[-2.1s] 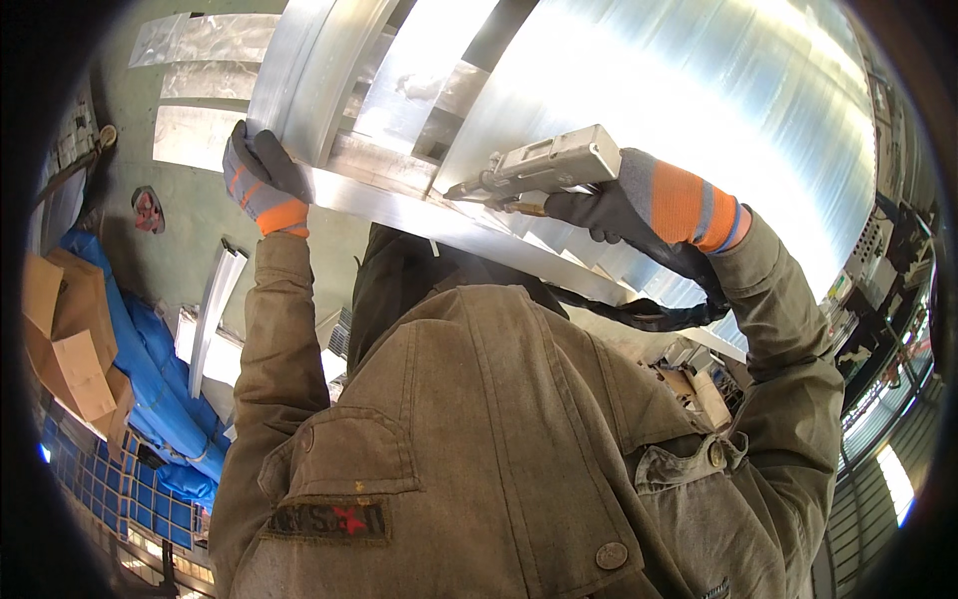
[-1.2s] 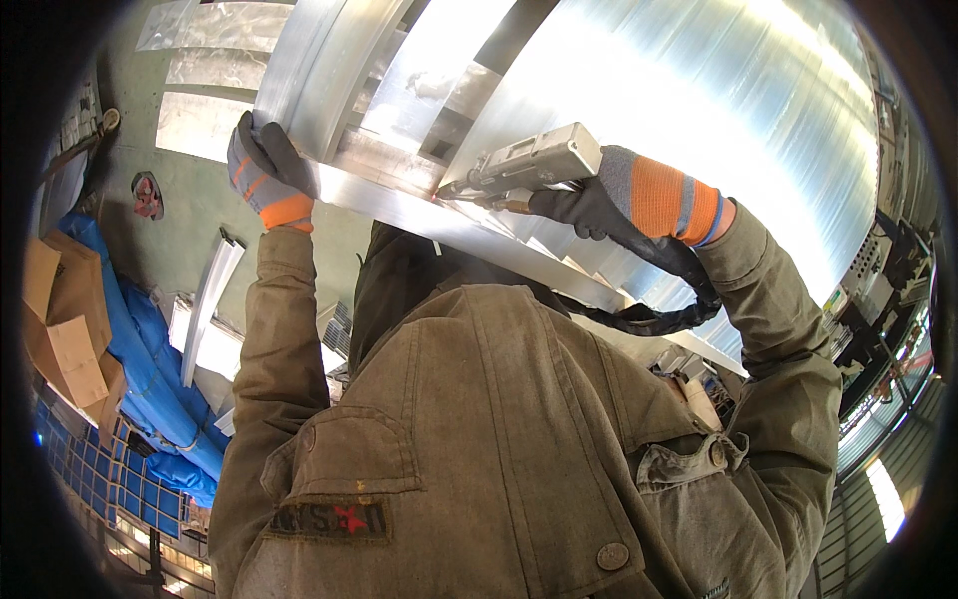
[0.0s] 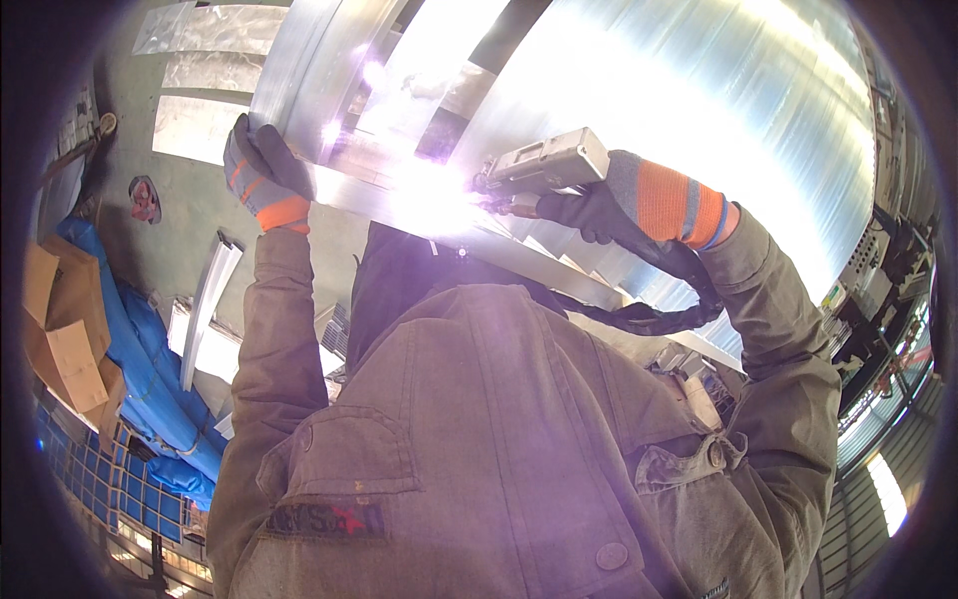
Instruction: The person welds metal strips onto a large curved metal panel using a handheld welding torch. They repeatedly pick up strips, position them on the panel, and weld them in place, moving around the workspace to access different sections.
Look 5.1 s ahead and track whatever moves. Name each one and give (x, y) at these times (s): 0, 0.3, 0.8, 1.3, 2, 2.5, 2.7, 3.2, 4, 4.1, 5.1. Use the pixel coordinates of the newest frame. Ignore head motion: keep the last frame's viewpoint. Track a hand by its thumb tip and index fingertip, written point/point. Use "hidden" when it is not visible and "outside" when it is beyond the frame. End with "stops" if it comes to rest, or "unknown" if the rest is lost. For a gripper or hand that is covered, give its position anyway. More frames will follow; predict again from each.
handheld welding torch: (545, 166) (550, 170) (559, 173) (571, 180) (714, 149) (754, 154) (725, 130) (746, 141) hidden hidden hidden
left hand: (269, 126)/(249, 117) (268, 127)/(249, 118) (266, 128)/(248, 118) (266, 128)/(248, 117) (265, 127)/(247, 117) (283, 121)/(270, 109) (289, 115)/(264, 103) (290, 212)/(265, 206) (364, 343)/(374, 335) (368, 342)/(374, 331) (363, 346)/(364, 345)
right hand: (544, 220)/(550, 207) (549, 222)/(556, 211) (561, 225)/(568, 219) (570, 226)/(574, 222) (704, 181)/(686, 171) (742, 158)/(753, 159) (712, 128)/(726, 138) (732, 110)/(755, 123) (295, 270)/(291, 254) (308, 241)/(307, 224) (274, 233)/(277, 219)

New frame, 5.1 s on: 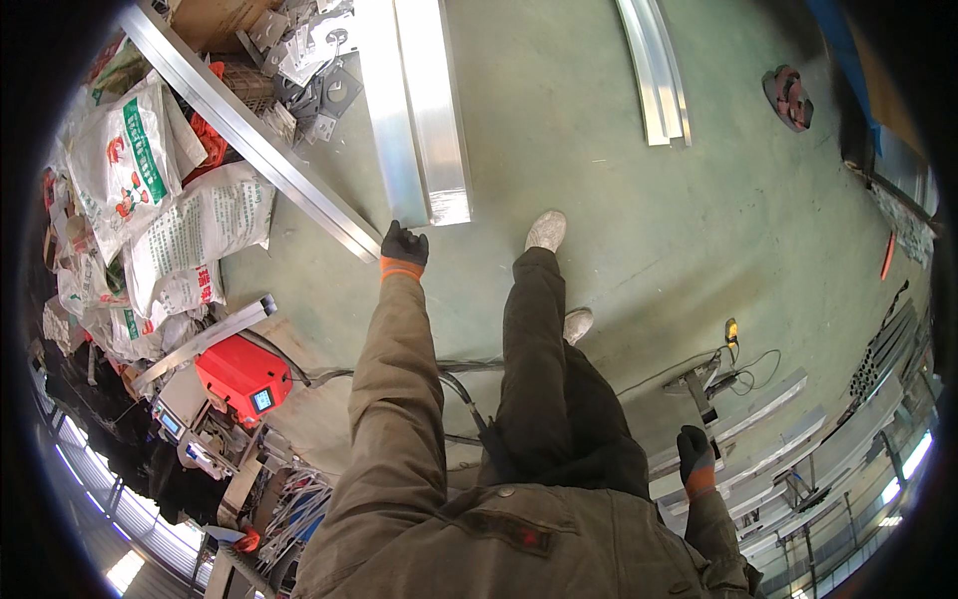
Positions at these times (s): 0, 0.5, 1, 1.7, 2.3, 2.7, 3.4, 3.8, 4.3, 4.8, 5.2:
long aluminium strip: (388, 105) (389, 109) (389, 75) (455, 30) (537, 43) outside (717, 23) (908, 176) hidden outside (682, 583)
stack of aluminium strips: (434, 97) (434, 97) (434, 97) (489, 14) (484, 41) outside outside outside outside hidden hidden
left hand: (394, 221)/(398, 230) (394, 220)/(402, 219) (402, 223)/(412, 220) (461, 222)/(465, 228) (530, 209)/(526, 214) (577, 224)/(577, 229) (675, 182)/(675, 195) (829, 354)/(834, 314) outside/(792, 578) (669, 583)/(673, 572) (653, 567)/(679, 544)
right hand: (682, 438)/(682, 430) (685, 433)/(686, 425) (637, 317)/(658, 289) (504, 143)/(534, 135) (565, 127)/(565, 135) (559, 150)/(612, 124) (768, 306)/(715, 264) (728, 483)/(727, 438) (703, 569)/(724, 566) (648, 581)/(657, 586) (648, 560)/(633, 561)

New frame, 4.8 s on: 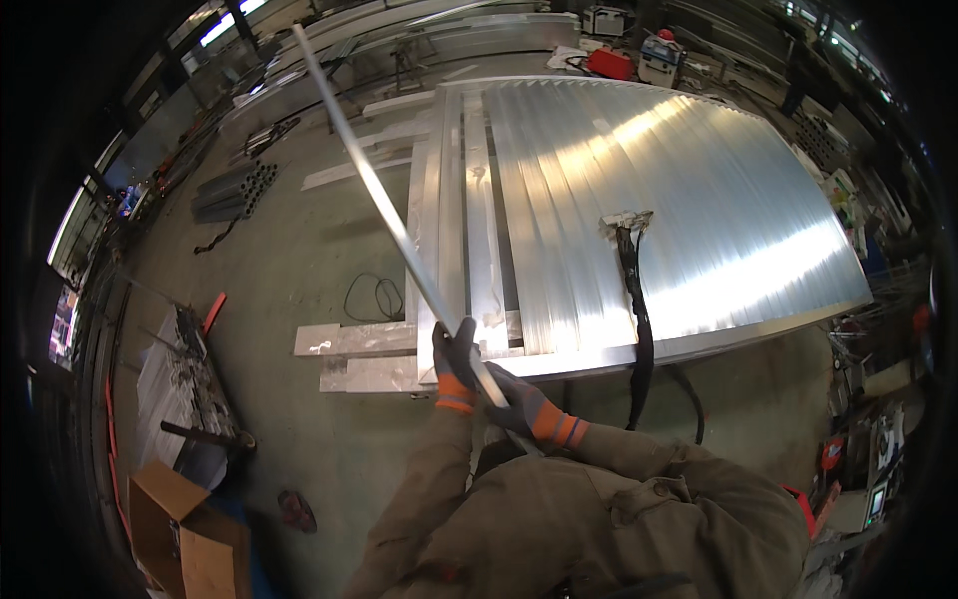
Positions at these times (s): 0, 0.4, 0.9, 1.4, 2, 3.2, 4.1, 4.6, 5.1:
long aluminium strip: (392, 222) (461, 206) (489, 209) (492, 209) (488, 205) (486, 208) (496, 255) stops
left hand: (468, 323)/(463, 327) (501, 274)/(464, 280) (518, 267)/(484, 267) (517, 266)/(482, 269) (516, 264)/(482, 267) (508, 270)/(479, 271) (516, 273)/(475, 267) stops
right hand: (489, 410)/(482, 362) (494, 382)/(518, 351) (501, 379)/(528, 345) (504, 369)/(527, 339) (502, 364)/(523, 343) (496, 365)/(519, 347) (630, 284)/(640, 274) (625, 277)/(636, 265) (622, 275)/(638, 257)

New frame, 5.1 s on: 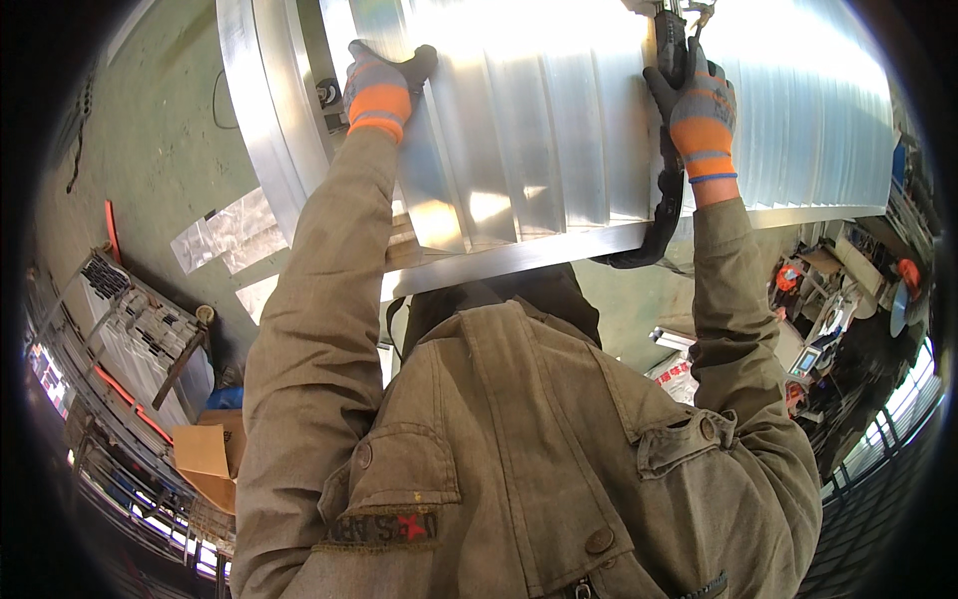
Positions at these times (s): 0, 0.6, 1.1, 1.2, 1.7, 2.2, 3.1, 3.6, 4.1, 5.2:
handheld welding torch: (668, 15) (668, 1) outside (745, 0) (707, 47) (492, 188) (475, 190) (478, 189) (473, 193) (467, 200)
long aluminium strip: (383, 33) (387, 33) (407, 57) (411, 59) (443, 106) (464, 116) (456, 118) (458, 118) (463, 116) (456, 123)
left hand: (432, 56)/(357, 52) (432, 54)/(363, 49) (437, 49)/(355, 42) (435, 49)/(362, 43) (444, 53)/(422, 32) (452, 42)/(404, 22) (443, 36)/(359, 33) (443, 34)/(362, 33) (445, 35)/(393, 22) (437, 35)/(389, 13)
right hand: (649, 72)/(685, 49) (641, 61)/(688, 36) (682, 43)/(708, 22) (711, 50)/(723, 44) (668, 148)/(658, 108) (480, 249)/(475, 219) (483, 232)/(473, 205) (498, 229)/(473, 208) (478, 233)/(463, 216) (461, 253)/(412, 240)

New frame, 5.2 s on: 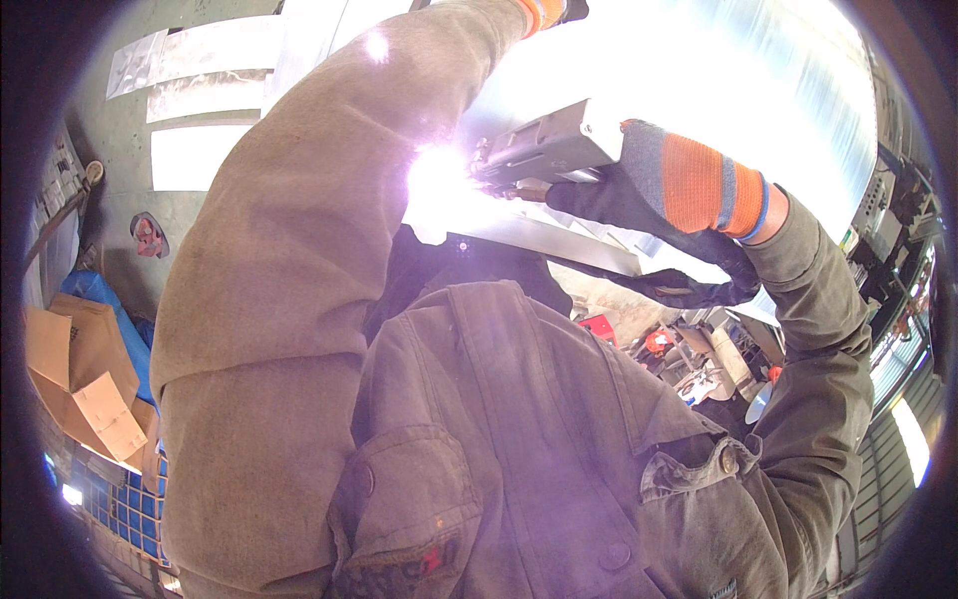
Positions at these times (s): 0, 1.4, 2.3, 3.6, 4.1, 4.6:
handheld welding torch: (548, 148) (579, 158) (782, 87) hidden hidden hidden
long aluminium strip: (513, 72) (502, 70) outside stops
left hand: outside (572, 12)/outside (319, 291)/(320, 291) (399, 369)/(409, 369) (413, 350)/(413, 343) (425, 356)/(416, 346)
right hand: (576, 197)/(509, 153) (591, 199)/(559, 166) (764, 112)/(752, 104) (647, 10)/(674, 4) (376, 299)/(382, 289) (371, 275)/(377, 272)

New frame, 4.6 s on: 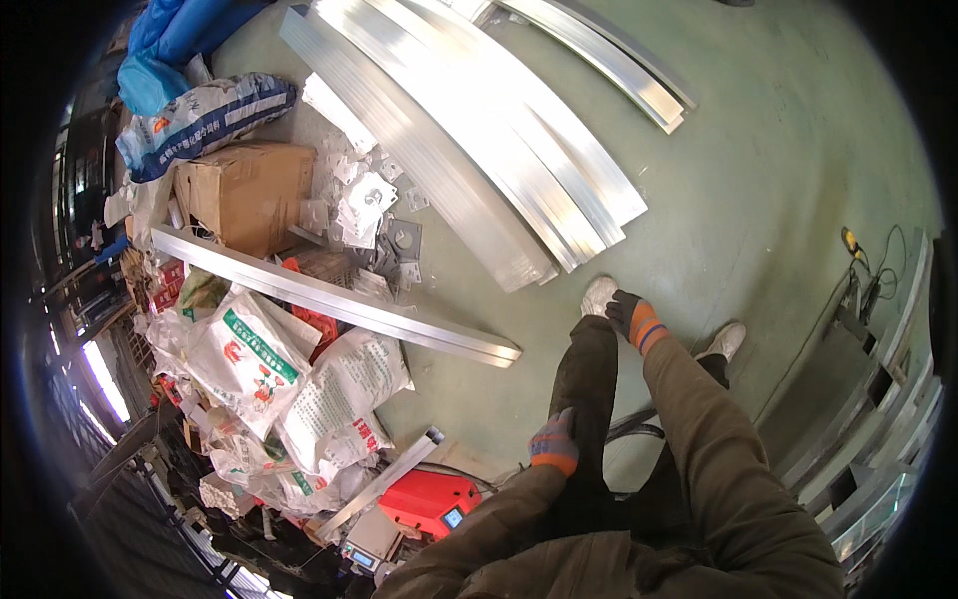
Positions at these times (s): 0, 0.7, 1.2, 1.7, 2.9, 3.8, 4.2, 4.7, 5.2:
long aluminium strip: hidden (474, 158) (454, 153) (403, 119) hidden hidden (885, 500) (880, 483) (880, 472)
left hand: (567, 433)/(570, 409) (557, 447)/(552, 422) (565, 437)/(555, 414) (480, 188)/(495, 193) unknown
right hand: (618, 294)/(611, 295) (578, 273)/(571, 277) (568, 305)/(557, 302) (538, 309)/(532, 323) (842, 490)/(845, 447) unknown

